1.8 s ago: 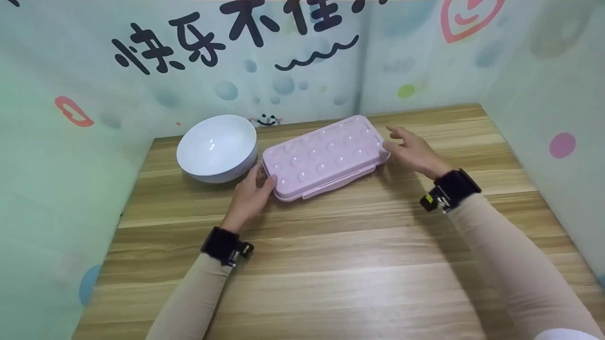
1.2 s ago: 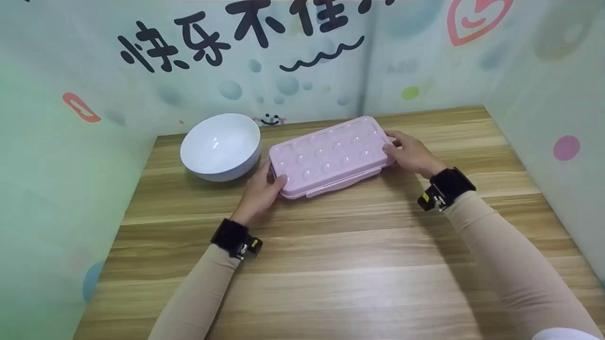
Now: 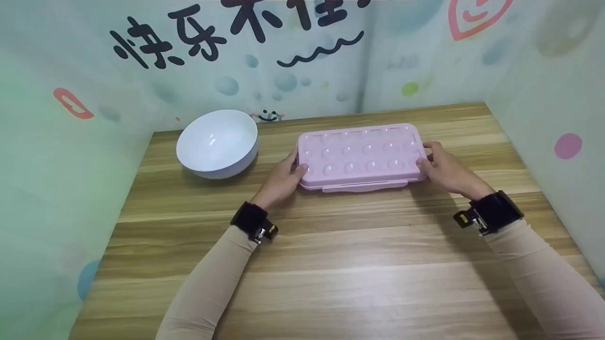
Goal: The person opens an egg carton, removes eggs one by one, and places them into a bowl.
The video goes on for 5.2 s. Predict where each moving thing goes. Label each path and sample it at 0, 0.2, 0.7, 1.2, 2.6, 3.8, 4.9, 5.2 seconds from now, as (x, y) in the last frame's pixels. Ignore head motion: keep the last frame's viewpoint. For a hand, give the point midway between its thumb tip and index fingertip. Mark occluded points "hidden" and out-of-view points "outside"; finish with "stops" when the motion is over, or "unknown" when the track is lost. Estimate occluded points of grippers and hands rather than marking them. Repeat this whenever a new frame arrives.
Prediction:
white bowl: (217, 144) (217, 144) (217, 144) (217, 144) (217, 144) (230, 151) (258, 168) (259, 170)
left hand: (300, 147) (302, 148) (304, 149) (307, 147) (194, 127) (193, 154) (219, 164) (219, 167)
right hand: (417, 146) (419, 146) (421, 146) (425, 144) (377, 125) (322, 132) (291, 167) (292, 171)

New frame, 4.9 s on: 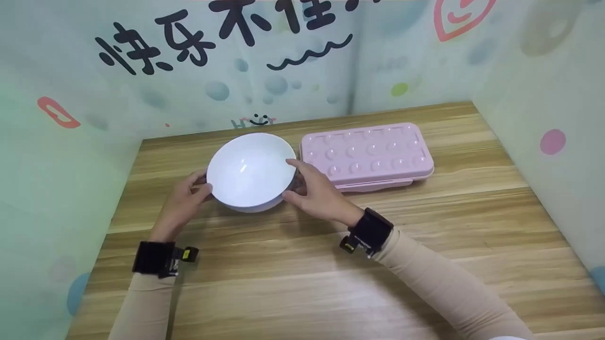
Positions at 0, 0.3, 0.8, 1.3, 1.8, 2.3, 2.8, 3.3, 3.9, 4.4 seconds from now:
left hand: (211, 170) (212, 172) (224, 154) (306, 154) (338, 170) (338, 163) (342, 161) (342, 162) (342, 165) (340, 170)
right hand: (284, 170) (285, 174) (319, 162) (384, 150) (392, 164) (392, 167) (389, 160) (389, 159) (389, 164) (386, 169)

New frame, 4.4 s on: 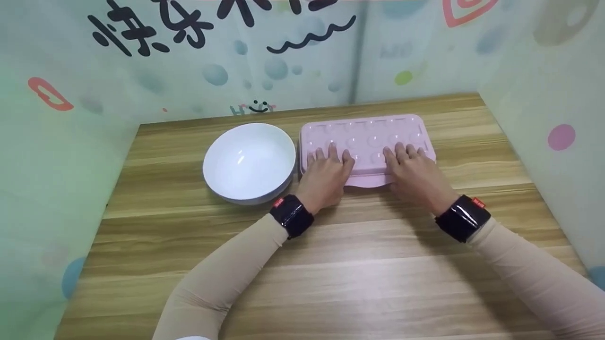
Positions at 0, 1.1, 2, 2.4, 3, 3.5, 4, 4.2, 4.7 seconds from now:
pink plastic egg carton: (367, 150) (367, 146) (365, 141) (364, 135) (364, 123) (365, 117) stops
left hand: (341, 158) (316, 171) (324, 155) (321, 155) (323, 155) stops
right hand: (388, 157) (392, 148) (405, 109) (409, 88) (416, 56) (419, 44) (415, 48) (415, 53) (414, 63)

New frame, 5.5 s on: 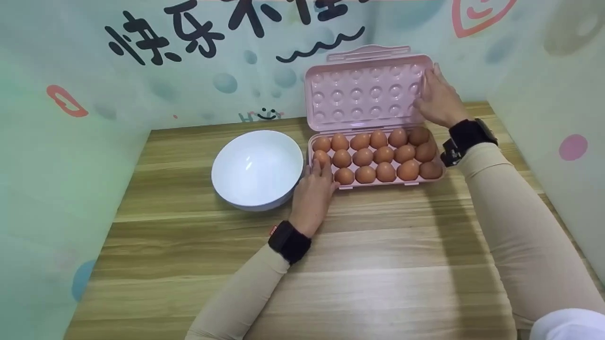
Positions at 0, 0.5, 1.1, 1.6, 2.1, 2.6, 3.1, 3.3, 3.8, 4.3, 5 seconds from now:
brown egg: hidden hidden hidden (327, 174) (327, 174) (327, 174) (323, 174) (322, 173) (325, 169) (334, 148) (334, 163)
left hand: (332, 165) (332, 165) (333, 167) (335, 158) (306, 149) (294, 148) (291, 147) (291, 147) (294, 143) (320, 144) (335, 155)
right hand: (420, 76) (431, 79) (421, 139) (422, 156) (365, 156) (323, 164) (323, 171) (325, 170) (324, 157) (338, 139) (340, 152)

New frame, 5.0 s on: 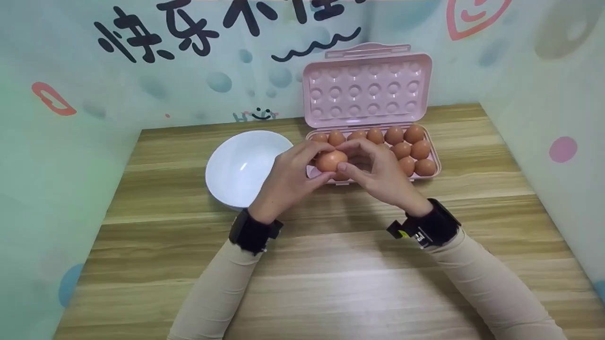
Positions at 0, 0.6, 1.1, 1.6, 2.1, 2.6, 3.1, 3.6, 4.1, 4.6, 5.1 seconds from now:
brown egg: (331, 161) (282, 153) (251, 158) (239, 163) (239, 173) (239, 181) stops
left hand: (331, 154) (286, 146) (254, 153) (241, 157) (239, 167) (240, 174) (239, 174) (254, 164) (290, 162) (303, 166) (311, 162)
right hand: (337, 152) (355, 150) (364, 155) (370, 157) (371, 159) (370, 161) (370, 161) (362, 159) (343, 163) (337, 169) (339, 162)

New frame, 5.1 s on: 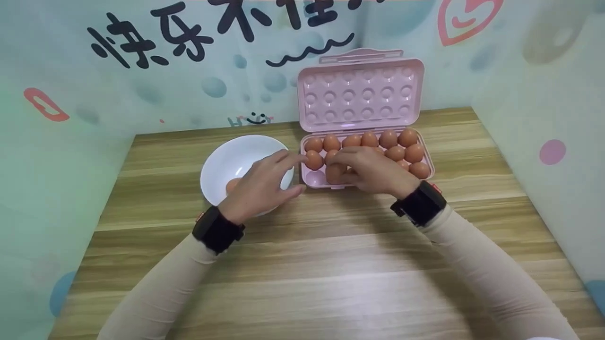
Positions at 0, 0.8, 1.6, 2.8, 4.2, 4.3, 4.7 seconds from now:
brown egg: (336, 174) (336, 158) (323, 160) (259, 173) (255, 192) stops
left hand: (306, 167) (333, 154) (322, 152) (257, 166) (254, 182) stops
right hand: (333, 167) (340, 149) (342, 150) (351, 150) stops

